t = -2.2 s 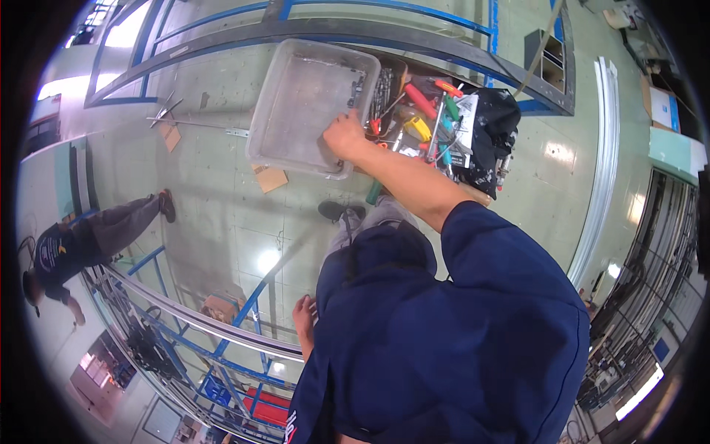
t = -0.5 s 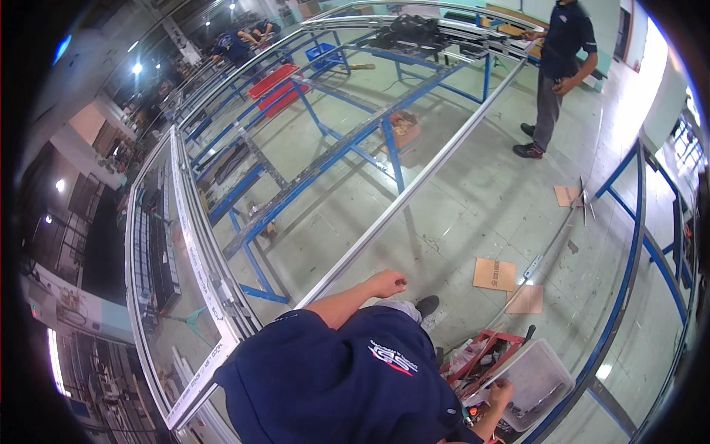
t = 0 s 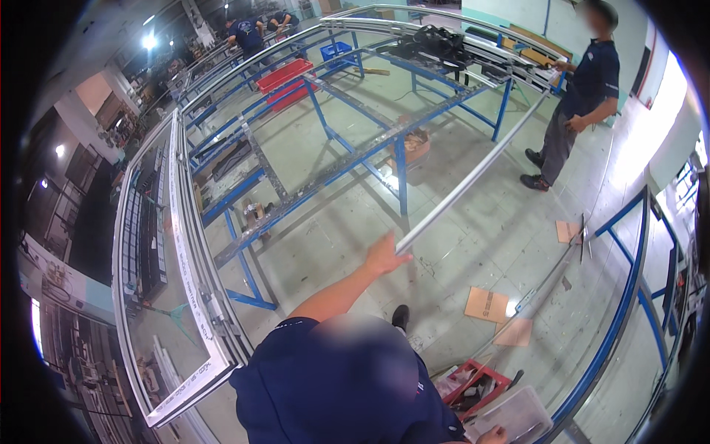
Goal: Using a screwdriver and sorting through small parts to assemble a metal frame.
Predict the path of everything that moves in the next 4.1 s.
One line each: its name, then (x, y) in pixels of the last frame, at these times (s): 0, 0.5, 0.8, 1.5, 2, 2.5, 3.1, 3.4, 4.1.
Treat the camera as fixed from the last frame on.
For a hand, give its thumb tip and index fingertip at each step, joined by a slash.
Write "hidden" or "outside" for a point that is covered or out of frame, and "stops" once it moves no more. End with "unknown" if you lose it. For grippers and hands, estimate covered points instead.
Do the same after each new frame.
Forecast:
long silver aluminium rail: (457, 193) (439, 220) (418, 245) (422, 230) (408, 247) (402, 256) (395, 258) stops
small metal screw: hidden hidden (468, 235) (425, 220) (420, 224) hidden hidden hidden hidden
left hand: (406, 252)/(394, 233) (410, 263)/(401, 259) (409, 262)/(402, 263) (379, 251)/(373, 258) (385, 258)/(378, 263) (396, 271)/(386, 264) (394, 272)/(384, 267) (395, 269)/(385, 268) (389, 268)/(378, 265)
right hand: (497, 422)/(498, 426) (502, 308)/(502, 312) (461, 232)/(463, 234) (420, 220)/(429, 221) (418, 224)/(427, 225) (413, 231)/(424, 233) (404, 233)/(408, 231) (405, 239)/(409, 236) (399, 243)/(400, 235)

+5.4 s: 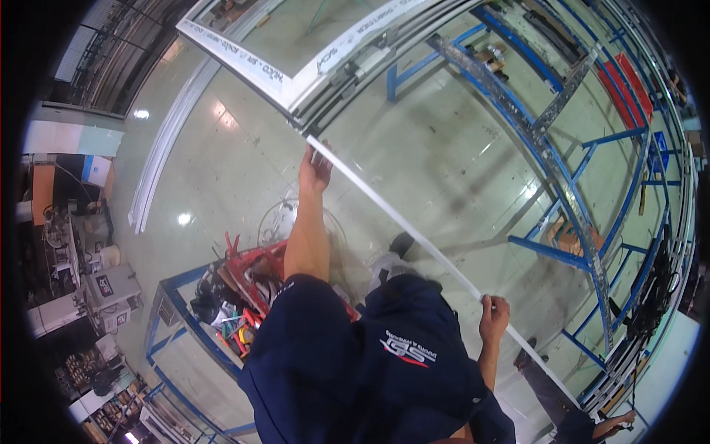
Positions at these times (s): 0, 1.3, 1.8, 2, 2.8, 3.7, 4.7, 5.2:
long silver aluminium rail: (457, 274) (452, 293) (553, 355) stops
small metal screw: hidden hidden (455, 366) (448, 377) (428, 409) hidden hidden hidden
left hand: (306, 146)/(316, 140) (341, 187)/(355, 192) (484, 334)/(485, 327) (506, 336)/(519, 324) (551, 356)/(554, 345) (561, 388)/(568, 377) (564, 393)/(560, 381) (569, 398)/(563, 390)
right hand: (488, 297)/(487, 302) (476, 297)/(481, 301) (456, 367)/(447, 368) (395, 366)/(384, 368) (428, 411)/(423, 406) (456, 420)/(452, 416) (500, 423)/(496, 423) (560, 416)/(557, 416)

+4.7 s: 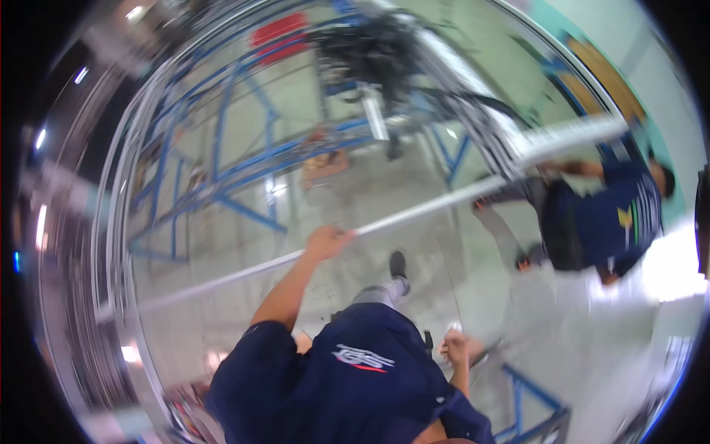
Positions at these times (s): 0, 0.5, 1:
left hand: (356, 235)/(343, 238) (389, 221)/(381, 230) (375, 213)/(371, 218)
right hand: (447, 338)/(444, 341) (489, 226)/(489, 232) (440, 191)/(451, 197)

